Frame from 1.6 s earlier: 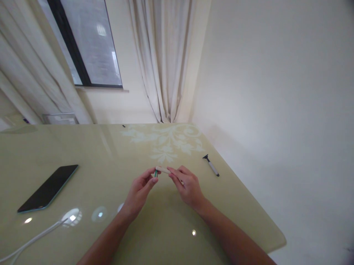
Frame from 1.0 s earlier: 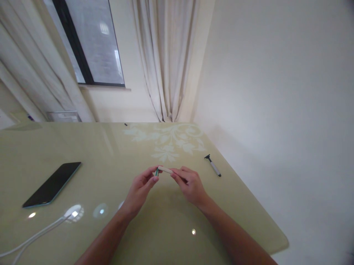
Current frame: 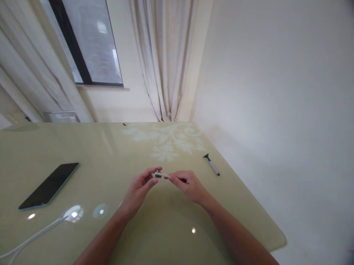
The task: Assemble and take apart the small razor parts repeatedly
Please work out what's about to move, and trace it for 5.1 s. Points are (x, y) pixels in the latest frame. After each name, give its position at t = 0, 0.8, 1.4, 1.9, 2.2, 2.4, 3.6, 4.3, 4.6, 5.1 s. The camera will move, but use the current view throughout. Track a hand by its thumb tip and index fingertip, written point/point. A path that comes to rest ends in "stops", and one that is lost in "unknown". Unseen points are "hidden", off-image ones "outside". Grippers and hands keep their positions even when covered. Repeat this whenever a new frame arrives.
cream toothbrush with dark bristles: (166, 176) (170, 172) (170, 174) (170, 173) (172, 174) (172, 179) (233, 160) (225, 166) stops
black and silver razor handle: (212, 166) (212, 166) (212, 166) (212, 166) (212, 166) (212, 166) (212, 166) (209, 161) (189, 170) (146, 170)
small green and black razor cartridge: (157, 174) (158, 175) (158, 176) (158, 175) (157, 175) (156, 173) (201, 167) (138, 170) (134, 169) (132, 168)
small green and black razor cartridge: (206, 155) (206, 155) (206, 155) (206, 155) (206, 155) (206, 155) (206, 155) (205, 155) (183, 158) (146, 159)
left hand: (158, 177)/(161, 169) (159, 178)/(162, 170) (160, 178)/(163, 169) (159, 178)/(162, 170) (159, 178)/(161, 169) (158, 176)/(159, 168) (202, 170)/(199, 165) (138, 172)/(137, 167) (133, 170)/(134, 166) (132, 169)/(134, 165)
right hand: (170, 177)/(166, 182) (170, 174)/(167, 175) (169, 177)/(165, 177) (168, 177)/(165, 179) (169, 178)/(165, 180) (168, 177)/(165, 182) (215, 160)/(214, 159) (209, 161)/(209, 162) (185, 165)/(186, 166) (144, 165)/(149, 163)

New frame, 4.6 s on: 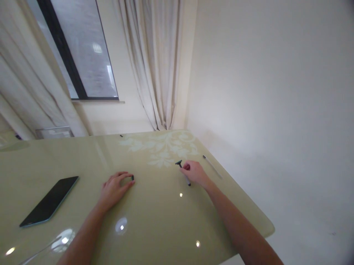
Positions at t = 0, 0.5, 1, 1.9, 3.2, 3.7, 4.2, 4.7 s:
cream toothbrush with dark bristles: (212, 166) (212, 166) (205, 161) (156, 178) (156, 172) stops
black and silver razor handle: (185, 174) (145, 177) (144, 177) (142, 177) (173, 175) (203, 157) (199, 158) (183, 169)
small green and black razor cartridge: (179, 163) (143, 167) (143, 166) (141, 166) (158, 181) (195, 166) stops
left hand: (132, 179)/(132, 176) (131, 178)/(132, 175) (130, 176)/(131, 173) (143, 182)/(138, 192) (158, 186)/(158, 176) (195, 169)/(193, 165) (167, 177)/(167, 176) (134, 178)/(132, 174)
right hand: (181, 169)/(182, 170) (142, 173)/(147, 171) (203, 160)/(203, 160) (157, 175)/(160, 170) (177, 161)/(169, 180) (209, 145)/(201, 157) (207, 147)/(197, 158) (182, 157)/(179, 168)

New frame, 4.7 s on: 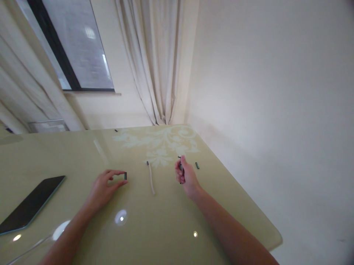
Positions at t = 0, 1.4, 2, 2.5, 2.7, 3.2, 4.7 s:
cream toothbrush with dark bristles: (151, 177) (151, 177) (151, 177) (151, 177) (151, 177) (151, 177) (157, 171)
black and silver razor handle: (181, 169) (164, 184) (164, 188) (162, 189) (163, 188) (163, 185) (199, 160)
small green and black razor cartridge: (126, 176) (147, 184) (147, 187) (146, 190) (147, 188) (147, 184) (195, 156)
left hand: (127, 178)/(126, 173) (148, 190)/(149, 179) (149, 193)/(148, 181) (150, 195)/(149, 186) (150, 194)/(148, 184) (150, 188)/(149, 179) (159, 177)/(156, 186)
right hand: (180, 157)/(176, 169) (158, 186)/(154, 186) (155, 189)/(149, 189) (155, 191)/(152, 196) (155, 188)/(152, 193) (154, 186)/(152, 188) (198, 157)/(199, 161)

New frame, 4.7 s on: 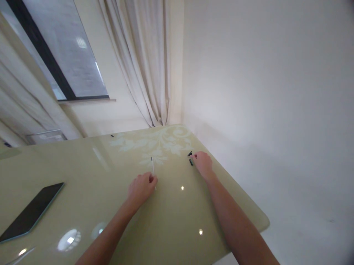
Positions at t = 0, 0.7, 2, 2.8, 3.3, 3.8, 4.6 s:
cream toothbrush with dark bristles: (153, 171) (198, 154) (163, 174) (161, 174) (156, 177) (156, 176) (153, 184)
small green and black razor cartridge: (191, 162) (190, 164) (158, 186) (146, 177) (150, 183) (149, 182) (147, 179)
left hand: (155, 176)/(153, 185) (191, 166)/(190, 162) (159, 187)/(156, 182) (150, 180)/(147, 172) (153, 186)/(152, 177) (152, 186)/(151, 177) (150, 184)/(150, 175)
right hand: (192, 155)/(194, 159) (196, 140)/(193, 149) (157, 183)/(159, 185) (160, 169)/(155, 182) (155, 176)/(157, 190) (156, 176)/(157, 188) (153, 181)/(157, 199)

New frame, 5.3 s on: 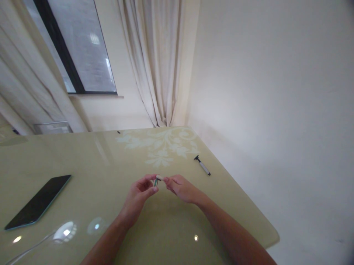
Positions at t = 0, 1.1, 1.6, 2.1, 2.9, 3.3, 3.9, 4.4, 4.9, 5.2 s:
cream toothbrush with dark bristles: (164, 180) (211, 157) (221, 157) (218, 158) (208, 164) (208, 164) (208, 164) (198, 164) (154, 172) (159, 173)
black and silver razor handle: (203, 166) (203, 166) (203, 166) (203, 166) (198, 162) (161, 175) (145, 177) (145, 177) (145, 178) (147, 175)
small green and black razor cartridge: (196, 158) (196, 158) (196, 158) (196, 158) (192, 158) (155, 165) (144, 166) (144, 166) (143, 166) (145, 162)
small green and black razor cartridge: (156, 182) (165, 181) (191, 166) (192, 166) (135, 177) (133, 177) (132, 176) stops
left hand: (158, 186)/(158, 176) (168, 187)/(165, 176) (190, 171)/(190, 163) (194, 169)/(190, 163) (135, 179)/(135, 174) (134, 180)/(134, 175) (131, 178)/(132, 173) (150, 180)/(142, 189) (149, 183)/(143, 191) (149, 181)/(145, 191)
right hand: (163, 177)/(172, 190) (196, 149)/(187, 155) (207, 156)/(206, 161) (206, 159)/(206, 162) (197, 164)/(196, 164) (160, 173)/(160, 172) (166, 164)/(168, 164) (201, 165)/(199, 165) (157, 174)/(159, 168) (159, 176)/(162, 177)

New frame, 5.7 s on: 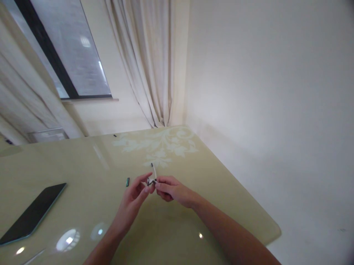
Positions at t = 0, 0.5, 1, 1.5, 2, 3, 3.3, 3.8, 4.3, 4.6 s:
black and silver razor handle: (157, 183) (163, 188) (202, 154) (198, 156) (182, 167) (166, 192) (165, 195) (165, 181) stops
small green and black razor cartridge: (148, 182) (146, 182) (190, 165) (192, 165) stops
small green and black razor cartridge: (128, 182) (128, 182) (128, 182) (128, 182) (127, 180) (153, 187) (153, 187) (150, 182) stops
left hand: (150, 185)/(151, 176) (147, 185)/(150, 173) (191, 170)/(190, 162) (178, 173)/(178, 173) (129, 181)/(128, 177) (153, 185)/(156, 194) (155, 188)/(159, 185) (151, 188)/(152, 176) stops
right hand: (155, 183)/(154, 191) (158, 175)/(158, 190) (207, 143)/(200, 155) (204, 143)/(196, 157) (181, 154)/(176, 168) (160, 188)/(153, 183) (158, 191)/(152, 184) (158, 183)/(156, 184) stops

